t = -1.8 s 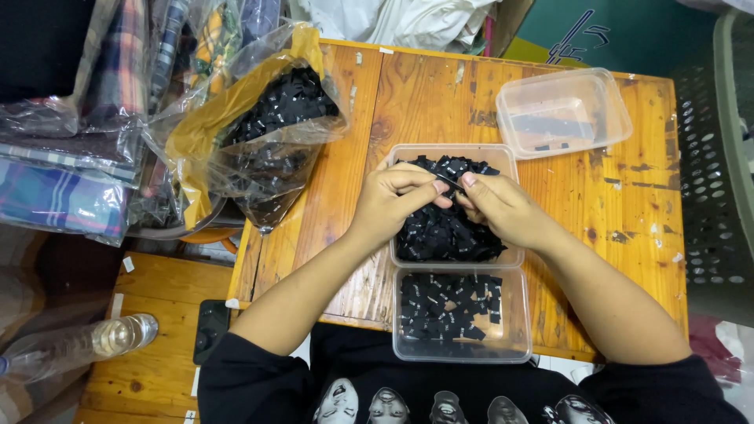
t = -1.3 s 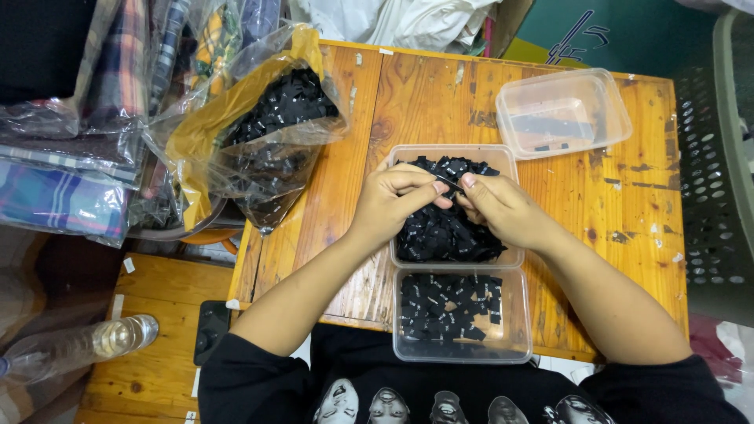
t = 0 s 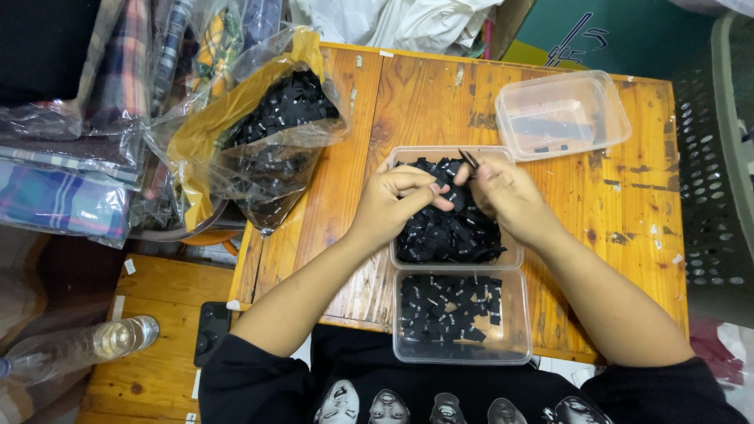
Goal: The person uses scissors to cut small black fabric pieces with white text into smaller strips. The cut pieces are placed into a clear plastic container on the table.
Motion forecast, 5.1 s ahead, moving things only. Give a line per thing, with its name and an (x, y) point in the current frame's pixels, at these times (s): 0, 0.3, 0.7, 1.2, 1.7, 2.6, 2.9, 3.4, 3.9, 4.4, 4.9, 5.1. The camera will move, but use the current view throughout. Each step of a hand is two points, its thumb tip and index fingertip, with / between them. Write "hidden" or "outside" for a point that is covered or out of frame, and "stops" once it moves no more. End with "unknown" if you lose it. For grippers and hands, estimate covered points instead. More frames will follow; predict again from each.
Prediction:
small thread snips with black blades: (471, 163) (486, 180) (500, 166) (490, 207) (509, 192) (478, 204) (478, 195) (494, 184) (477, 190) (483, 184) (478, 188) (487, 181)
small black fabric label: (442, 188) (451, 199) (475, 180) hidden hidden hidden hidden hidden hidden hidden hidden hidden
left hand: (441, 185)/(448, 193) (449, 201)/(450, 200) (439, 194)/(442, 199) (423, 171)/(431, 175) (426, 192)/(431, 167) (434, 212)/(431, 193) (427, 199)/(428, 196) (415, 194)/(428, 180) (425, 201)/(439, 190) (446, 204)/(445, 193) (444, 193)/(444, 191) (436, 192)/(443, 191)
right hand: (481, 167)/(463, 188) (454, 192)/(453, 184) (474, 175)/(473, 174) (458, 232)/(455, 227) (476, 205)/(477, 204) (473, 216)/(472, 203) (460, 200)/(457, 192) (466, 194)/(461, 180) (471, 191)/(463, 185) (459, 187)/(457, 182) (464, 186)/(456, 185) (467, 182)/(455, 177)

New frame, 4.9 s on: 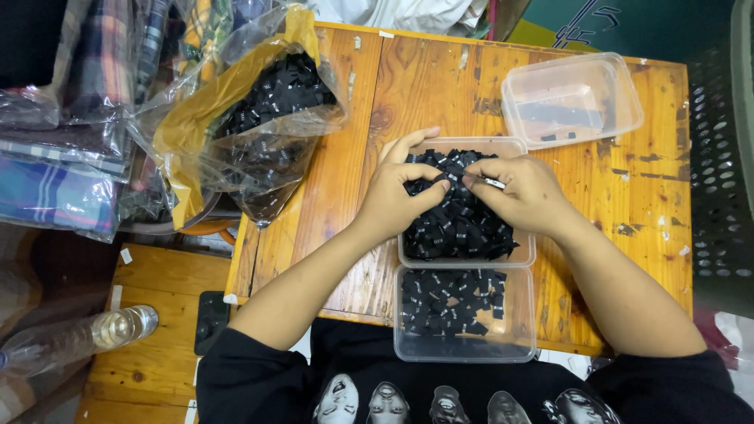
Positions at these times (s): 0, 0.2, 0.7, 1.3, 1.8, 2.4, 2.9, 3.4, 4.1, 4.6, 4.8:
small thread snips with black blades: (484, 180) (494, 172) (490, 176) (494, 170) (467, 207) (497, 166) (516, 147) (501, 177) (462, 187) (498, 167) (503, 159)
left hand: (448, 186)/(449, 184) (440, 184)/(447, 183) (452, 186)/(454, 173) (439, 178)/(443, 175) (420, 181)/(439, 164) (446, 206)/(440, 179) (428, 196)/(435, 180) (444, 206)/(437, 179) (435, 209)/(433, 176) (462, 214)/(449, 174) (451, 204)/(447, 184)
right hand: (469, 178)/(461, 177) (472, 174)/(460, 169) (468, 176)/(457, 175) (466, 177)/(462, 161) (475, 219)/(476, 204) (475, 166)/(465, 147) (496, 166)/(497, 160) (481, 178)/(483, 185) (483, 233)/(481, 184) (472, 188)/(488, 173) (474, 184)/(500, 177)

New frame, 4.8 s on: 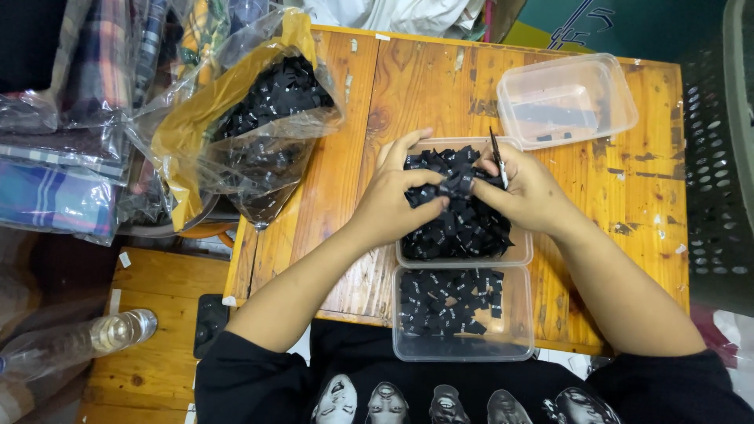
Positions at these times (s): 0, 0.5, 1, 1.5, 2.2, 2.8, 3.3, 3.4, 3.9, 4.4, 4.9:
small thread snips with black blades: (498, 160) (499, 162) (498, 164) (500, 162) (499, 167) (493, 174) (489, 179) (493, 179) (495, 175) stops
left hand: (448, 204)/(443, 185) (438, 194)/(429, 193) (436, 188)/(423, 192) (429, 184)/(420, 192) (434, 180)/(432, 187) (419, 190)/(435, 185) (442, 206)/(443, 176) (438, 203)/(441, 181) (433, 183)/(437, 185) (435, 189)/(438, 177) (423, 172)/(431, 164)
right hand: (470, 185)/(496, 178) (474, 183)/(497, 181) (466, 193)/(494, 178) (471, 185)/(496, 181) (474, 181)/(499, 181) (463, 202)/(490, 178) (460, 197)/(485, 185) (464, 188)/(488, 186) (468, 179)/(492, 184) (464, 178)/(490, 183) (458, 250)/(464, 187)

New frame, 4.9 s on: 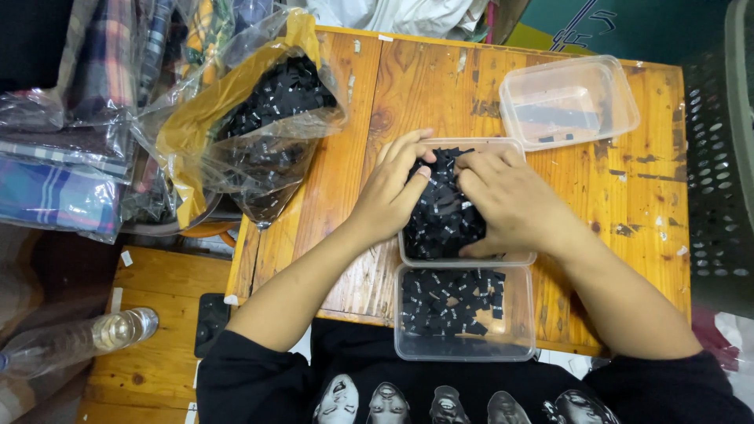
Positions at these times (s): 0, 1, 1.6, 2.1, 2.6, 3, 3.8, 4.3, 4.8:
small thread snips with black blades: (500, 175) (501, 171) (493, 180) (493, 183) (491, 190) (491, 190) (522, 185) (536, 180) (533, 188)
small black fabric label: hidden hidden hidden hidden hidden hidden (447, 176) (462, 186) (472, 194)
left hand: (425, 172)/(433, 164) (440, 193)/(438, 191) (446, 191)/(436, 183) (430, 174)/(415, 181) (450, 191)/(444, 187) (438, 188)/(439, 187) (430, 171)/(431, 170) (453, 188)/(455, 182) (461, 193)/(455, 182)
right hand: (460, 250)/(466, 187) (472, 187)/(487, 184) (472, 193)/(488, 190) (471, 197)/(488, 192) (473, 199)/(484, 196) (468, 220)/(489, 198) (464, 187)/(515, 201) (471, 193)/(526, 201) (483, 201)/(529, 205)

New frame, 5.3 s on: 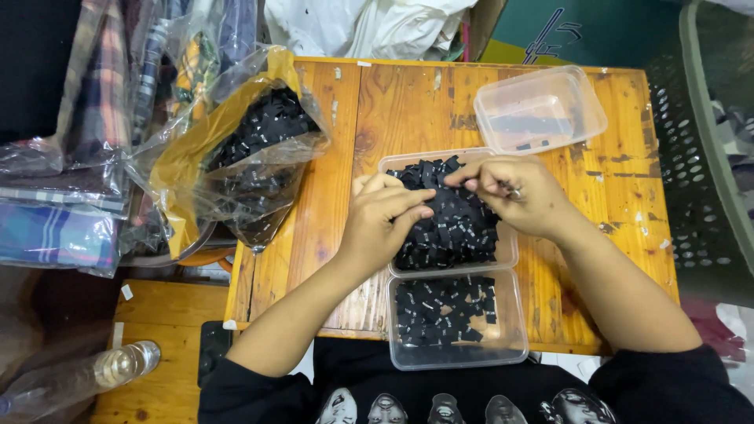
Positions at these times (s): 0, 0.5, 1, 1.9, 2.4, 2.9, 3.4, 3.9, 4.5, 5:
small thread snips with black blades: (510, 190) (506, 194) (514, 174) (496, 185) (454, 217) (452, 222) stops
small black fabric label: (442, 193) (442, 199) (429, 201) (438, 217) stops
left hand: (431, 211)/(433, 196) (430, 204)/(432, 200) (426, 203)/(424, 196) (438, 220)/(436, 214) (434, 220)/(429, 223) stops
right hand: (464, 186)/(502, 204) (454, 191)/(498, 210) (464, 176)/(509, 193) (495, 177)/(488, 197) (462, 200)/(454, 244) (454, 204)/(459, 248) (454, 206)/(462, 250) stops

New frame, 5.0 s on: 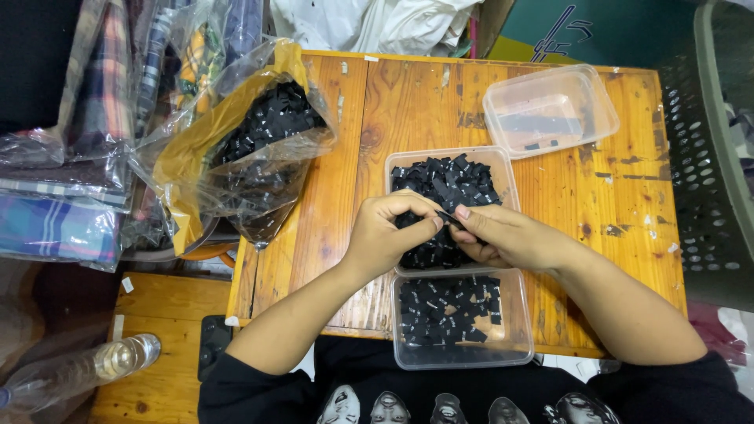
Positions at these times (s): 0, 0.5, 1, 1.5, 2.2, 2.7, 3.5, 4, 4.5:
small thread snips with black blades: (457, 221) (457, 222) (458, 222) (457, 222) (456, 222) (456, 221) (485, 202) (485, 200) (502, 186)
left hand: (441, 223)/(437, 227) (441, 223)/(437, 227) (441, 223)/(437, 227) (441, 223)/(436, 225) (441, 223)/(436, 228) (441, 222)/(437, 226) (440, 210)/(442, 210) (445, 213)/(439, 207) (434, 207)/(438, 208)
right hand: (458, 206)/(473, 249) (457, 207)/(473, 250) (456, 204)/(471, 248) (456, 204)/(471, 247) (456, 206)/(472, 247) (454, 205)/(471, 247) (449, 218)/(446, 219) (450, 217)/(445, 210) (463, 199)/(459, 195)

